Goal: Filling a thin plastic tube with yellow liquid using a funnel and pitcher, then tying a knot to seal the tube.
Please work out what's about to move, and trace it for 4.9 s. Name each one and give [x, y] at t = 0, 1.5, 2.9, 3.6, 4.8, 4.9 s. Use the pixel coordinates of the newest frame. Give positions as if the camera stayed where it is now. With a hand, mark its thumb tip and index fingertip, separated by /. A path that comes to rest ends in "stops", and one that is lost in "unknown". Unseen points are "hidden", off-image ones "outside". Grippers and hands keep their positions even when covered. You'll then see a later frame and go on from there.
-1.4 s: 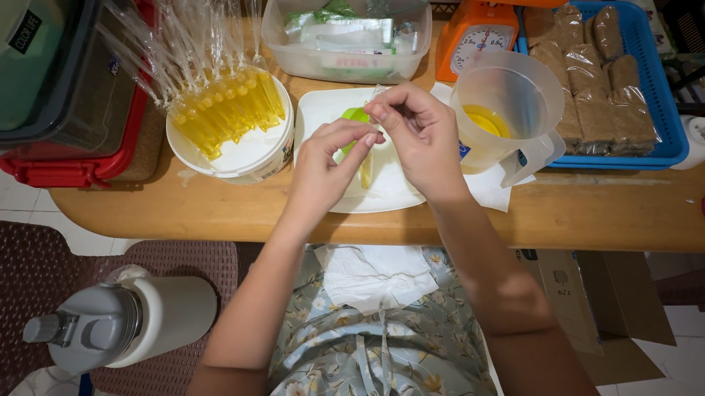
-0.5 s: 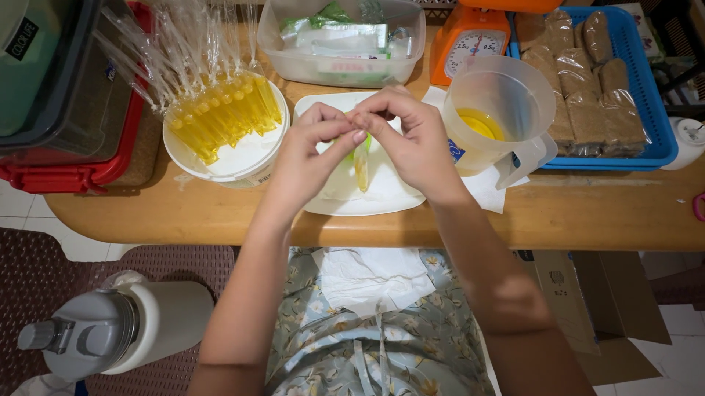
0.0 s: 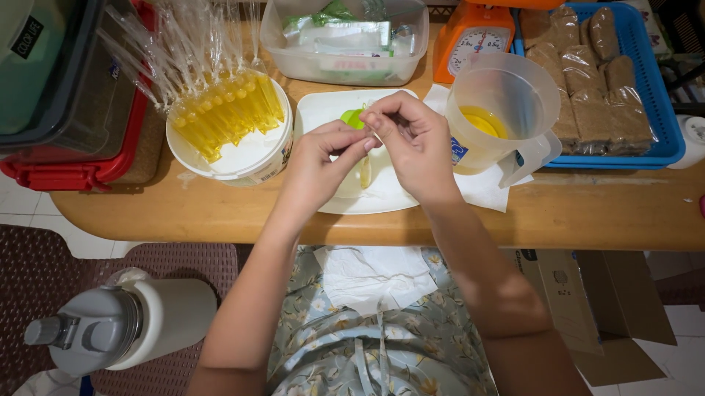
thin plastic tube of yellow liquid: [365, 167] [369, 169] [348, 161] [347, 165] [358, 166] [357, 168]
left hand: [371, 143]/[379, 135] [375, 144]/[383, 139] [332, 113]/[341, 111] [342, 120]/[349, 117] [364, 136]/[366, 136] [365, 139]/[368, 139]
right hand: [371, 113]/[365, 116] [373, 112]/[368, 117] [364, 171]/[390, 115] [343, 211]/[379, 151] [355, 119]/[341, 114] [356, 121]/[344, 117]

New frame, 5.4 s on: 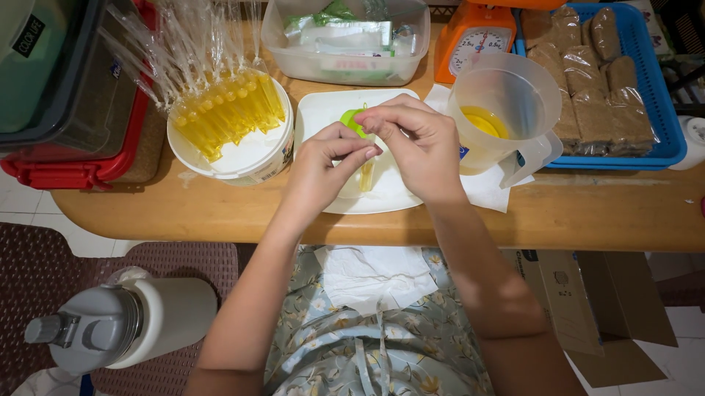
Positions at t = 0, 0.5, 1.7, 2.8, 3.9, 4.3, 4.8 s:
thin plastic tube of yellow liquid: [367, 173] [366, 175] [356, 156] [355, 162] [339, 188] [368, 186] [413, 202]
left hand: [370, 152]/[378, 144] [377, 157]/[380, 149] [333, 113]/[340, 113] [334, 122]/[341, 118] [354, 149]/[360, 150] [355, 187]/[358, 190] [421, 166]/[425, 161]
right hand: [368, 118]/[360, 116] [376, 108]/[369, 109] [362, 190]/[371, 159] [370, 193]/[366, 178] [390, 177]/[381, 147] [384, 173]/[379, 171] [405, 146]/[384, 133]

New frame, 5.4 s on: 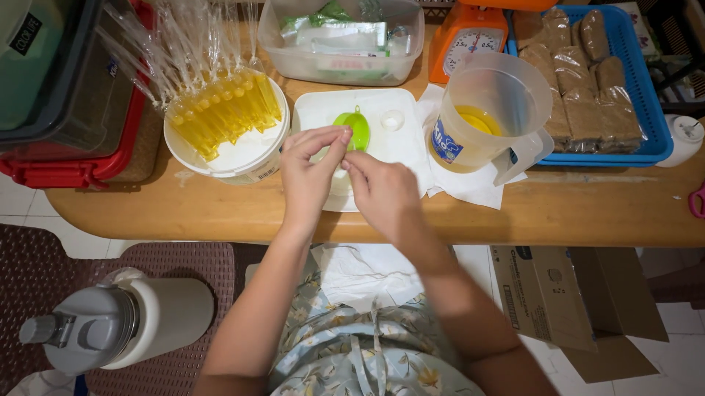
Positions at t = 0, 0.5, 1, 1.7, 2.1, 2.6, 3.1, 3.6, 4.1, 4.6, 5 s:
thin plastic tube of yellow liquid: [343, 164] [361, 164] [361, 174] [373, 162] [369, 172] [372, 177] stops
left hand: [348, 136]/[351, 134] [346, 142]/[358, 138] [357, 161]/[362, 160] [381, 183]/[377, 164] [380, 187]/[384, 163] [377, 170]/[377, 160] [369, 159]/[360, 147] [367, 153]/[360, 147] [369, 148]/[359, 145] [371, 149]/[364, 130] [365, 146]/[366, 151]
right hand: [350, 163]/[342, 164] [372, 140]/[356, 142] [375, 137]/[361, 139] [381, 158]/[387, 163] [385, 154]/[388, 158] [387, 164]/[381, 161] [383, 158]/[378, 159] [380, 158]/[378, 151] [370, 156]/[371, 155] stops

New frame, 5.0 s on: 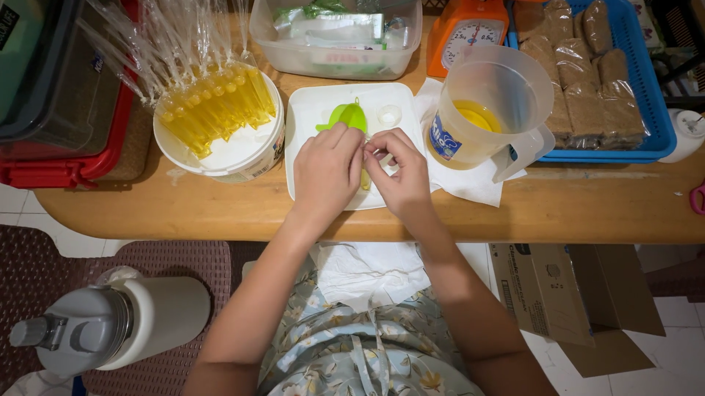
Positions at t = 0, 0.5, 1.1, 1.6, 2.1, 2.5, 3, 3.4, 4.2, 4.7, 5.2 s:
thin plastic tube of yellow liquid: [365, 176] [365, 175] [365, 187] [362, 170] [205, 114] [189, 128] hidden hidden [184, 132] stops
left hand: [360, 143]/[360, 148] [366, 109]/[372, 132] [370, 111]/[379, 139] [367, 164]/[339, 103] [193, 105]/[178, 98] [185, 114]/[167, 99] [186, 119]/[163, 92] [190, 116]/[168, 96] [347, 282]/[353, 271] [345, 284]/[353, 277] [339, 283]/[352, 277]
right hand: [367, 154]/[367, 155] [370, 155]/[374, 158] [363, 165]/[372, 170] [360, 138]/[366, 140] [316, 131]/[314, 89] [377, 151]/[374, 129] [386, 178]/[379, 167] [391, 213]/[385, 204] [399, 288]/[388, 278] [372, 280]/[362, 272] [400, 288]/[391, 272]

